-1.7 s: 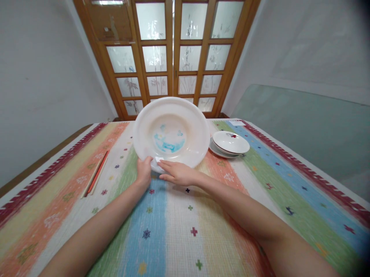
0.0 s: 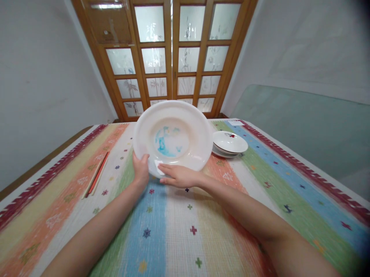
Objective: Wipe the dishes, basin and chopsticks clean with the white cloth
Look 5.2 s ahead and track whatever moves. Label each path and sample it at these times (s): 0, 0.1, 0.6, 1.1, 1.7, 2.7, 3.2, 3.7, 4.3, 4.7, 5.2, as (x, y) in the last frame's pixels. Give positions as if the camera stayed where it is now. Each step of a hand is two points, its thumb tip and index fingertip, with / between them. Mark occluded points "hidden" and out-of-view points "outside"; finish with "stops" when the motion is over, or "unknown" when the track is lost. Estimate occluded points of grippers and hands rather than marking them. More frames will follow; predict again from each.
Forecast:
white plastic basin: (174, 140) (174, 140) (173, 141) (171, 141) (164, 139) (169, 138) (170, 140) (173, 141) (176, 141) (172, 142) (173, 142)
small white cloth: (160, 167) (158, 167) (159, 166) (158, 166) (166, 162) (166, 162) (159, 166) (158, 168) (162, 172) (162, 167) (162, 167)
right hand: (161, 181)/(158, 168) (161, 183)/(157, 169) (160, 190)/(157, 166) (161, 192)/(157, 167) (163, 178)/(163, 165) (165, 173)/(165, 167) (164, 179)/(161, 172) (166, 176)/(165, 172) (170, 177)/(167, 173) (170, 172)/(169, 170) (170, 173)/(168, 171)

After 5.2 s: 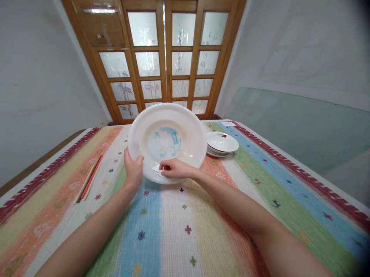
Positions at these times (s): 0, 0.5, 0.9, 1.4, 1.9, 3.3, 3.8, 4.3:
white plastic basin: (166, 143) (166, 144) (160, 146) (159, 146) (164, 144) (154, 144) (162, 140) (169, 139)
small white cloth: (157, 168) (156, 168) (158, 172) (145, 172) (153, 167) (159, 168) (157, 164) (154, 162)
left hand: (141, 155)/(134, 143) (142, 156)/(131, 142) (135, 152)/(128, 136) (130, 149)/(125, 141) (140, 155)/(134, 143) (128, 146)/(123, 129) (139, 150)/(134, 140) (150, 159)/(146, 150)
right hand: (165, 174)/(162, 172) (163, 175)/(161, 171) (165, 178)/(164, 176) (156, 188)/(145, 175) (157, 190)/(155, 169) (162, 191)/(160, 172) (159, 183)/(158, 166) (155, 184)/(154, 162)

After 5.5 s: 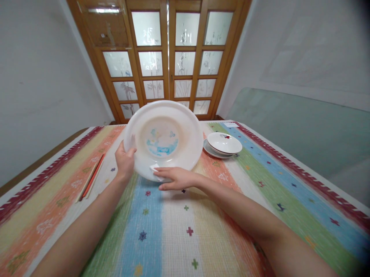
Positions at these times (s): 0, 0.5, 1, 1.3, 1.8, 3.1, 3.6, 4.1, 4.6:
white plastic basin: (163, 141) (161, 141) (172, 139) (164, 141) (159, 141) (160, 143) (164, 143) (157, 142) (149, 142)
small white cloth: (154, 168) (166, 163) (149, 163) (167, 161) (165, 161) (161, 165) (162, 164) (167, 163) (166, 161)
left hand: (136, 148)/(132, 138) (133, 147)/(130, 136) (146, 155)/(140, 145) (138, 150)/(132, 136) (134, 147)/(128, 133) (135, 151)/(130, 139) (138, 152)/(133, 139) (130, 147)/(125, 136) (123, 150)/(119, 141)
right hand: (160, 189)/(153, 174) (170, 184)/(165, 168) (155, 187)/(149, 169) (164, 177)/(164, 170) (164, 183)/(163, 168) (169, 183)/(160, 171) (164, 191)/(157, 172) (171, 180)/(167, 173) (168, 171)/(165, 168)

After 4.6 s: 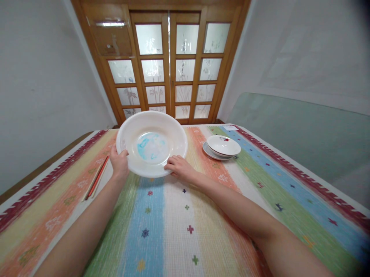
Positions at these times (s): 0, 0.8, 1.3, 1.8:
small white cloth: (167, 162) (173, 157) (176, 153) (198, 162)
left hand: (128, 152)/(124, 143) (130, 153)/(128, 148) stops
right hand: (169, 172)/(166, 170) (175, 162)/(174, 162) (188, 164)/(179, 162) (205, 168)/(198, 166)

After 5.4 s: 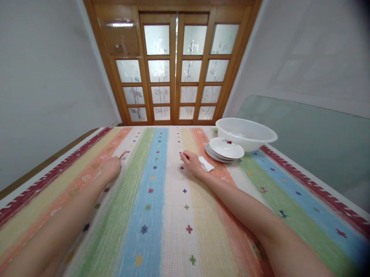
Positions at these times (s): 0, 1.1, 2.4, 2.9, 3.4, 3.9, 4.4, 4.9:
bunch of red and wooden chopsticks: (114, 165) hidden (168, 150) (166, 150) (164, 148) (162, 148) (162, 147) (173, 147)
right hand: (182, 155)/(186, 161) (168, 163)/(171, 169) (171, 163)/(171, 169) (171, 165)/(171, 170) (167, 166)/(170, 162) (173, 162)/(173, 163) (175, 160)/(174, 161) (172, 160)/(169, 162)

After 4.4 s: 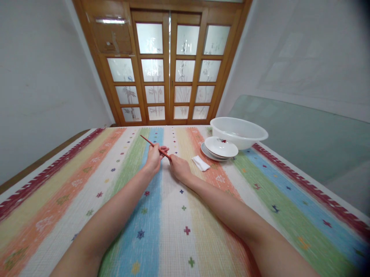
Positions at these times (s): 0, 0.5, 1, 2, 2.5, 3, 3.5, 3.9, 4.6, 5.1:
bunch of red and wooden chopsticks: (157, 148) (169, 148) (171, 152) (170, 152) (170, 152) (170, 153) (170, 153) (169, 154) (166, 153) (166, 152)
left hand: (158, 144)/(159, 145) (169, 143)/(171, 144) (172, 146)/(175, 147) (172, 146)/(176, 145) (172, 147)/(175, 150) (174, 148)/(177, 149) (173, 149)/(176, 151) (173, 149)/(175, 153) (171, 147)/(171, 151) (169, 146)/(170, 150)
right hand: (170, 160)/(169, 161) (168, 160)/(164, 163) (165, 164)/(165, 170) (168, 165)/(168, 168) (167, 167)/(167, 169) (167, 167)/(165, 170) (166, 170)/(165, 172) (166, 170)/(165, 172) (166, 171)/(164, 172) (166, 172)/(165, 175)

